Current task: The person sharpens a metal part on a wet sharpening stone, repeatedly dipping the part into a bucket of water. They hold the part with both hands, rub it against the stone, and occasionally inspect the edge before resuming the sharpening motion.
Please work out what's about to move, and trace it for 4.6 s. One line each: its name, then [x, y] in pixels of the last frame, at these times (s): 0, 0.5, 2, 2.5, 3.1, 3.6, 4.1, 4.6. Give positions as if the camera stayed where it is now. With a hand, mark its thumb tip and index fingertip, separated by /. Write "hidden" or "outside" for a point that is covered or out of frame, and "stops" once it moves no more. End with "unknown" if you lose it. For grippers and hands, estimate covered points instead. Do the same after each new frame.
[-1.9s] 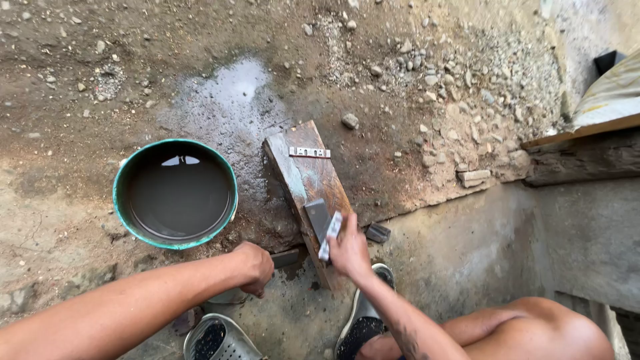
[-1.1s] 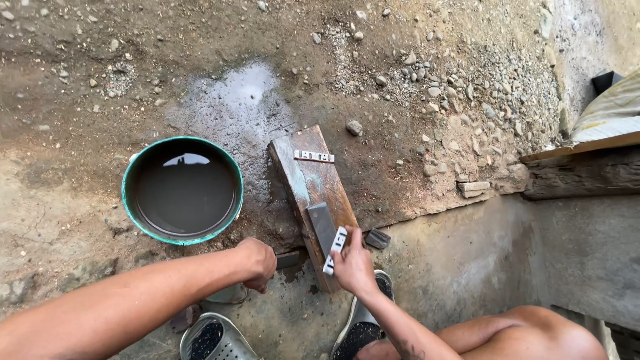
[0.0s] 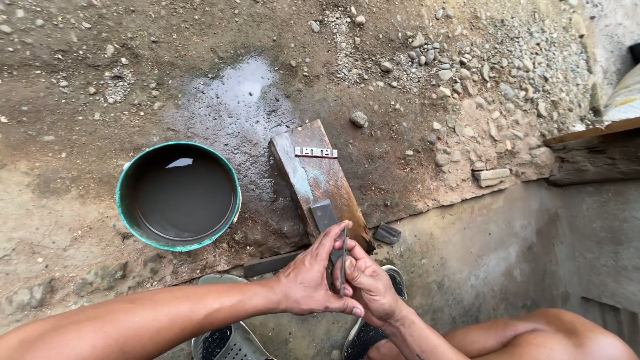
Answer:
slotted metal planer blade: [343, 261] [343, 272] [340, 298] [349, 255] [340, 239] [333, 227] [341, 263] [334, 231]
left hand: [354, 320]/[343, 220] [344, 311]/[353, 235] [326, 336]/[363, 261] [316, 294]/[326, 231] [281, 344]/[293, 307] [284, 338]/[295, 301] [284, 332]/[296, 295] [282, 324]/[280, 297]
right hand: [347, 262]/[335, 247] [345, 288]/[330, 257] [352, 281]/[333, 287] [345, 254]/[346, 237] [207, 211]/[201, 204] [330, 221]/[338, 210] [341, 262]/[357, 238] [337, 228]/[345, 208]

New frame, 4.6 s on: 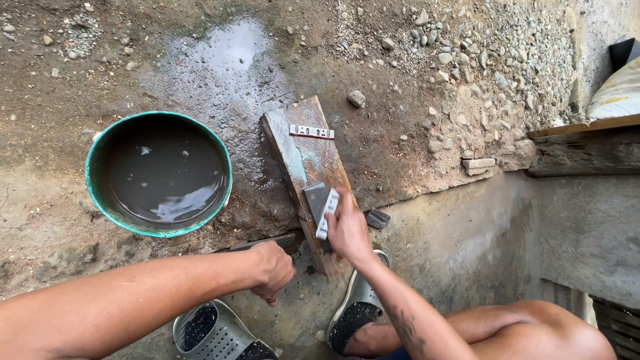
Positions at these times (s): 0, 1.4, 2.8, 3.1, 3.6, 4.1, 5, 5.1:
slotted metal planer blade: [327, 214] [322, 209] [353, 221] [472, 273] [478, 249] [450, 216] [470, 248] [491, 262]
dark gray rectangular sharpening stone: [318, 207] [318, 207] [318, 207] [329, 223] [336, 229] [176, 165] [219, 152] [286, 159]
left hand: [272, 308]/[269, 279] [257, 300]/[252, 277] [285, 276]/[284, 253] [331, 256]/[327, 186] [342, 258]/[343, 186] [197, 193]/[157, 161] [220, 139]/[213, 125] [299, 159]/[294, 141]
right hand: [331, 211]/[340, 191] [326, 205]/[342, 191] [356, 219]/[369, 186] [477, 291]/[476, 229] [479, 267]/[500, 226] [468, 219]/[466, 192] [473, 260]/[479, 227] [498, 266]/[488, 232]

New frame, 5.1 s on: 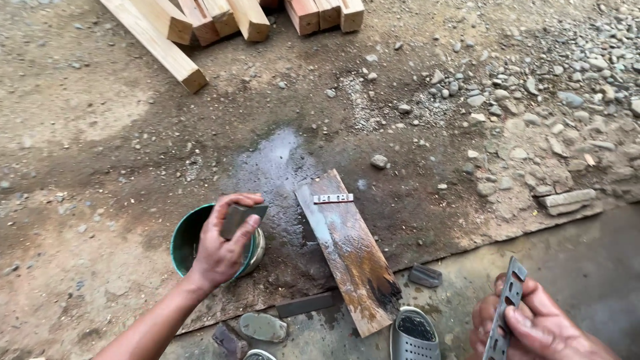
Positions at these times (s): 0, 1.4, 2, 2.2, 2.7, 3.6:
slotted metal planer blade: [505, 310] [371, 324] [362, 336] [361, 337] [362, 337] [372, 343]
dark gray rectangular sharpening stone: [242, 220] [351, 264] stops
left hand: [257, 219]/[254, 207] [377, 356]/[370, 263] outside/[366, 276] outside/[366, 276] outside/[361, 277] [354, 335]/[380, 291]
right hand: [509, 314]/[501, 274] [372, 336]/[359, 306] outside/[355, 328] outside/[353, 334] [373, 339]/[359, 322] [383, 338]/[364, 318]

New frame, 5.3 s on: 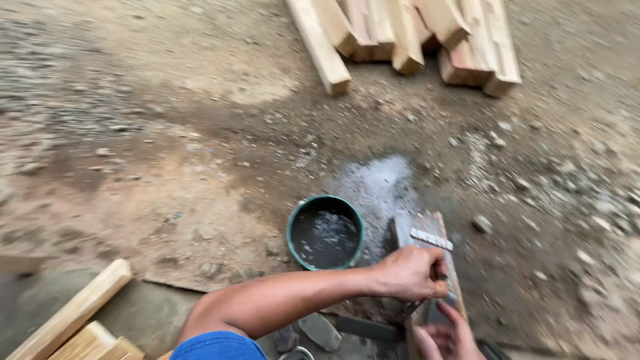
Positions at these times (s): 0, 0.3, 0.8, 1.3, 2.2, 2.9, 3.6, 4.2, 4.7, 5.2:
slotted metal planer blade: hidden hidden [440, 339] [445, 340] [434, 345] [434, 336] [433, 325] [435, 303] [436, 308] [437, 344]
dark gray rectangular sharpening stone: [443, 309] [443, 309] [443, 309] [440, 321] [427, 290] [424, 303] stops
left hand: [436, 285]/[429, 271] [469, 310]/[446, 299] [430, 277]/[417, 264] [438, 310]/[462, 308] outside/[466, 314] [412, 174]/[404, 158] [359, 189]/[343, 180] [361, 197]/[347, 191] [360, 198]/[344, 194] [362, 198]/[345, 197]
right hand: [412, 327]/[440, 303] [440, 330]/[463, 313] [436, 341]/[470, 331] [444, 337]/[468, 330] [436, 340]/[461, 337] [432, 332]/[453, 313] [435, 321]/[452, 306] [436, 304]/[451, 290] [437, 309]/[453, 296] [438, 331]/[457, 316]

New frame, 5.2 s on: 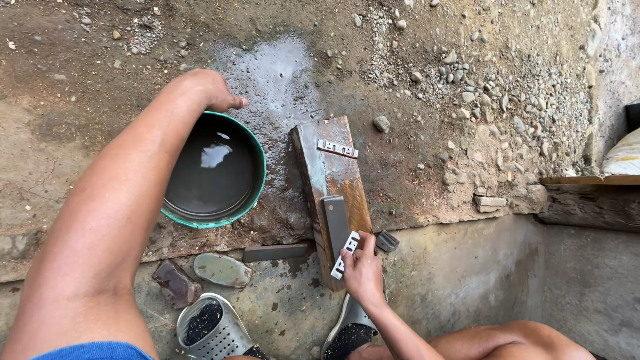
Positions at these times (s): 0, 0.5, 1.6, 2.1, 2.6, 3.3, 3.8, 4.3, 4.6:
slotted metal planer blade: [345, 255] [342, 216] [344, 237] [345, 245] [350, 226] [343, 247] [342, 214] [343, 240] [342, 222]
right hand: [346, 243]/[362, 225] [344, 220]/[359, 204] [340, 248]/[368, 216] [343, 255]/[364, 217] [347, 232]/[373, 208] [342, 250]/[364, 224] [341, 229]/[363, 201] [342, 240]/[365, 214] [342, 232]/[363, 206]

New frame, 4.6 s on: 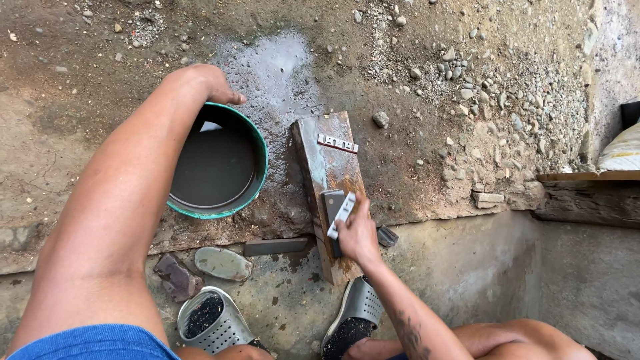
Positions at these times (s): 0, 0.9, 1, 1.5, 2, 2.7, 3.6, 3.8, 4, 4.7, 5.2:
slotted metal planer blade: [341, 215] [338, 243] [339, 209] [341, 227] [342, 240] [344, 243] [347, 209] [348, 234] [345, 207] [341, 239] [342, 211]
right hand: [341, 225]/[362, 199] [337, 243]/[356, 211] [338, 224]/[358, 195] [341, 231]/[363, 204] [340, 242]/[365, 212] [341, 238]/[365, 217] [343, 219]/[367, 199] [346, 230]/[368, 208] [343, 220]/[365, 198] [339, 240]/[361, 210] [340, 224]/[358, 192]

